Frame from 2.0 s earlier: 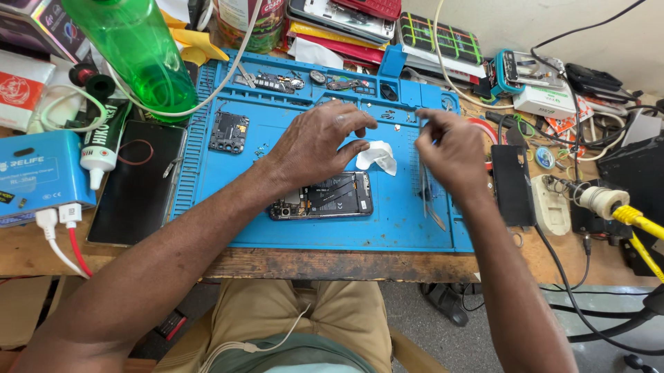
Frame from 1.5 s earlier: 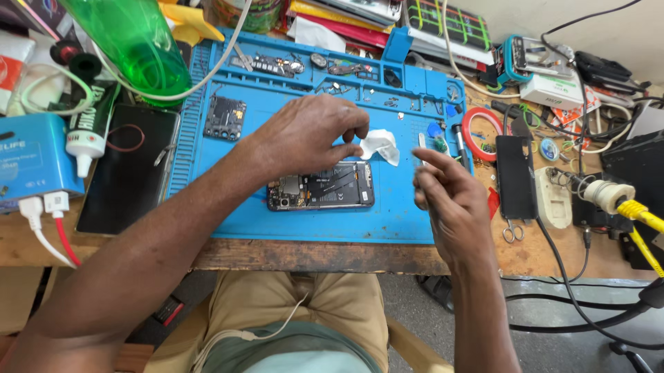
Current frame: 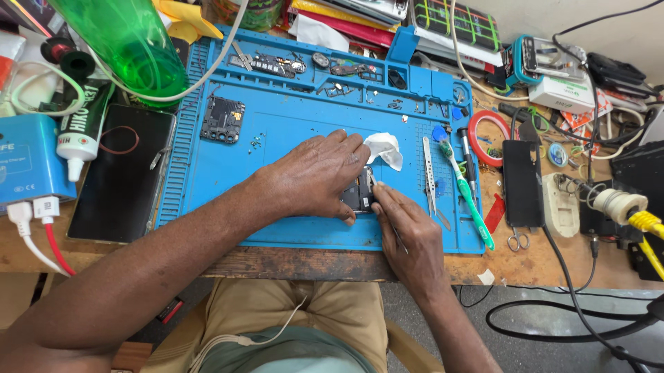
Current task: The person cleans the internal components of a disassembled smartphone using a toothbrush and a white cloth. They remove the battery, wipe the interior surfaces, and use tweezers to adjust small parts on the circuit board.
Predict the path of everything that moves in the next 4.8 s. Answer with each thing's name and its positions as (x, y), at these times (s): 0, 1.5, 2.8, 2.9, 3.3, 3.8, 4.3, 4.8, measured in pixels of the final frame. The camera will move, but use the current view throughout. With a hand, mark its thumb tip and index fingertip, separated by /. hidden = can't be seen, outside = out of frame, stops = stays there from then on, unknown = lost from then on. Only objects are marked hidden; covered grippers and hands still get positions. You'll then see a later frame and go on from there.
opened smartphone: (351, 193) (348, 197) (350, 198) (350, 197) (346, 197) (321, 199) (333, 213) (319, 204)
thin metal pry tool: (396, 234) (397, 227) (413, 208) (411, 202) (407, 200) (468, 177) (425, 204) (379, 207)
left hand: (344, 227)/(359, 159) (344, 226)/(357, 158) (343, 229)/(352, 161) (342, 228)/(350, 164) (342, 228)/(350, 161) (324, 229)/(334, 162) (330, 255)/(323, 192) (307, 255)/(290, 192)
right hand: (376, 209)/(376, 187) (375, 196)/(375, 179) (384, 190)/(379, 175) (385, 190)/(379, 176) (381, 190)/(376, 176) (447, 171)/(429, 168) (412, 195)/(404, 181) (354, 191)/(352, 181)

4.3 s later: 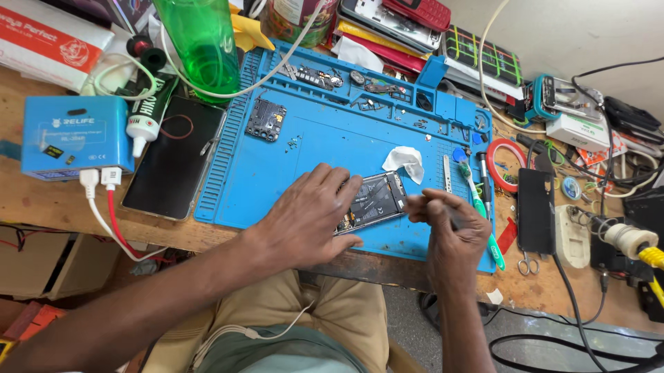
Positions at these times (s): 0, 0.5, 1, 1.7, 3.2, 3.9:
opened smartphone: (365, 204) (355, 197) (354, 198) (352, 197) (345, 191) (354, 201)
thin metal pry tool: (446, 208) (403, 207) hidden hidden hidden (392, 188)
left hand: (354, 246)/(354, 187) (332, 243)/(323, 184) (330, 241)/(323, 184) (329, 238)/(323, 184) (327, 238)/(308, 148) (326, 242)/(322, 185)
right hand: (435, 198)/(428, 186) (381, 190)/(380, 181) (375, 186)/(372, 180) (376, 185)/(370, 180) (348, 191)/(342, 186) (392, 181)/(389, 174)

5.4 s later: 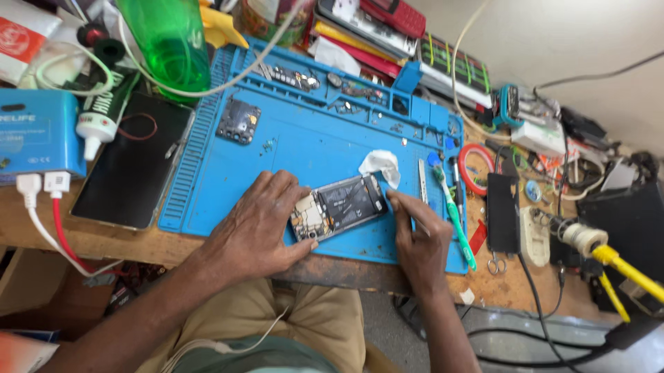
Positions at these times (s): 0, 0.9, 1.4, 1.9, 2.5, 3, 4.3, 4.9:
opened smartphone: (338, 208) (339, 204) (337, 205) (337, 204) (337, 202) (305, 202) (316, 216) (316, 216)
thin metal pry tool: hidden (423, 214) (428, 198) (422, 202) (409, 203) (436, 206) stops
green and white toothbrush: (453, 212) (453, 212) (453, 212) (453, 212) (453, 212) (453, 212) (488, 237) outside
left hand: (307, 247)/(303, 195) (309, 244)/(306, 188) (307, 244)/(306, 190) (306, 245)/(304, 190) (307, 246)/(307, 190) (285, 245)/(272, 186) (264, 275)/(271, 244) (199, 24)/outside
right hand: (395, 201)/(393, 191) (401, 205)/(402, 208) (417, 190)/(404, 205) (415, 193)/(404, 204) (402, 195)/(392, 203) (470, 198)/(474, 190) (468, 226)/(471, 195) outside

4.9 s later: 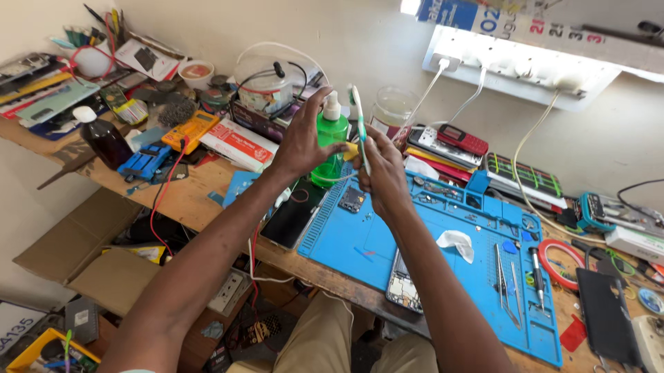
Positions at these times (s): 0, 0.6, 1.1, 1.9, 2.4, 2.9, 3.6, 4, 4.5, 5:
opened smartphone: (403, 282) (403, 282) (403, 282) (403, 282) (403, 282) (403, 269) stops
green and white toothbrush: (361, 130) (348, 128) (347, 127) (350, 134) (453, 242) (437, 274) (435, 274) (446, 278) (433, 290) (430, 292)
left hand: (349, 149)/(328, 88) (339, 136)/(327, 82) (341, 136)/(328, 85) (340, 135)/(329, 94) (377, 256)/(393, 229) (400, 267)/(410, 243) stops
right hand: (367, 138)/(361, 123) (355, 127)/(345, 110) (350, 130)/(341, 117) (354, 129)/(341, 114) (455, 264)/(456, 233) (440, 299)/(437, 271) (441, 305)/(436, 272) (447, 308)/(446, 276) (432, 313)/(432, 282) (429, 314)/(431, 286)

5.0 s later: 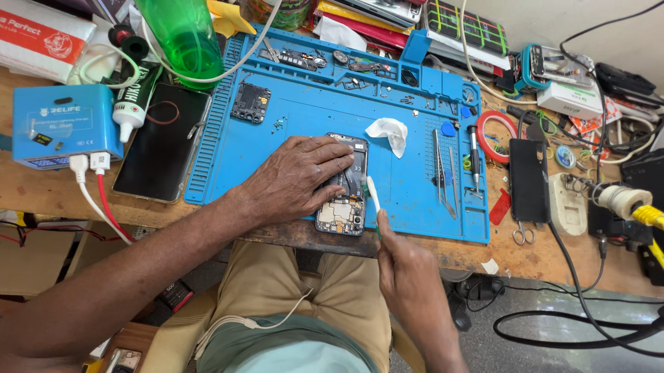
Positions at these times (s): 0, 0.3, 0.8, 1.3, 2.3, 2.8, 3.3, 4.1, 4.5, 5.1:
green and white toothbrush: (379, 212) (378, 169) (380, 176) (379, 179) (376, 173) (377, 203) (377, 216) (378, 205) (379, 213) (379, 192)
right hand: (380, 240)/(379, 208) (378, 197)/(377, 171) (383, 205)/(380, 179) (379, 209)/(377, 181) (379, 205)/(376, 172) (382, 236)/(376, 198) (378, 246)/(375, 210) (382, 240)/(377, 208) (386, 245)/(379, 212) (383, 226)/(377, 195)

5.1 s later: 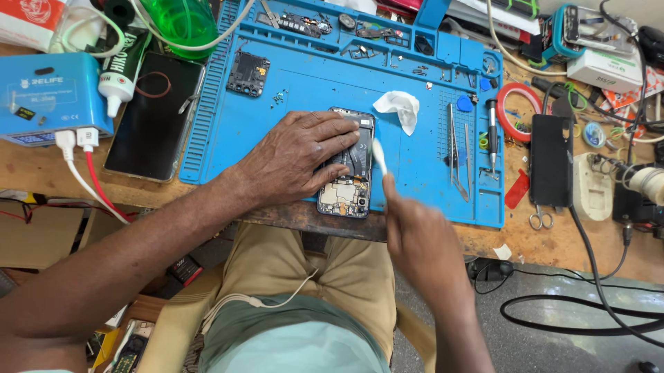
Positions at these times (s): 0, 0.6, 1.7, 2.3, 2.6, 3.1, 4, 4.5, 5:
opened smartphone: (348, 164) (347, 167) (346, 165) (345, 168) (351, 177) (351, 177) (352, 168) stops
green and white toothbrush: (385, 174) (384, 149) (383, 144) (455, 126) (480, 151) stops
metal tweezers: (452, 142) (452, 142) (452, 142) (452, 142) (452, 142) (487, 160) (467, 199) (421, 202) (413, 202)
left hand: (344, 175)/(354, 140) (345, 175)/(355, 138) (344, 175)/(355, 139) (343, 174)/(358, 138) (357, 161)/(374, 122) (393, 133)/(401, 114) (362, 156)/(368, 111) (363, 159)/(360, 112) (362, 161)/(360, 114)
right hand: (388, 211)/(383, 177) (387, 184)/(383, 154) (387, 179)/(384, 149) (452, 147)/(460, 115) (483, 161)/(488, 154) (499, 138)/(482, 139) (440, 188)/(440, 175) (399, 187)/(401, 171) (389, 186)/(393, 170)

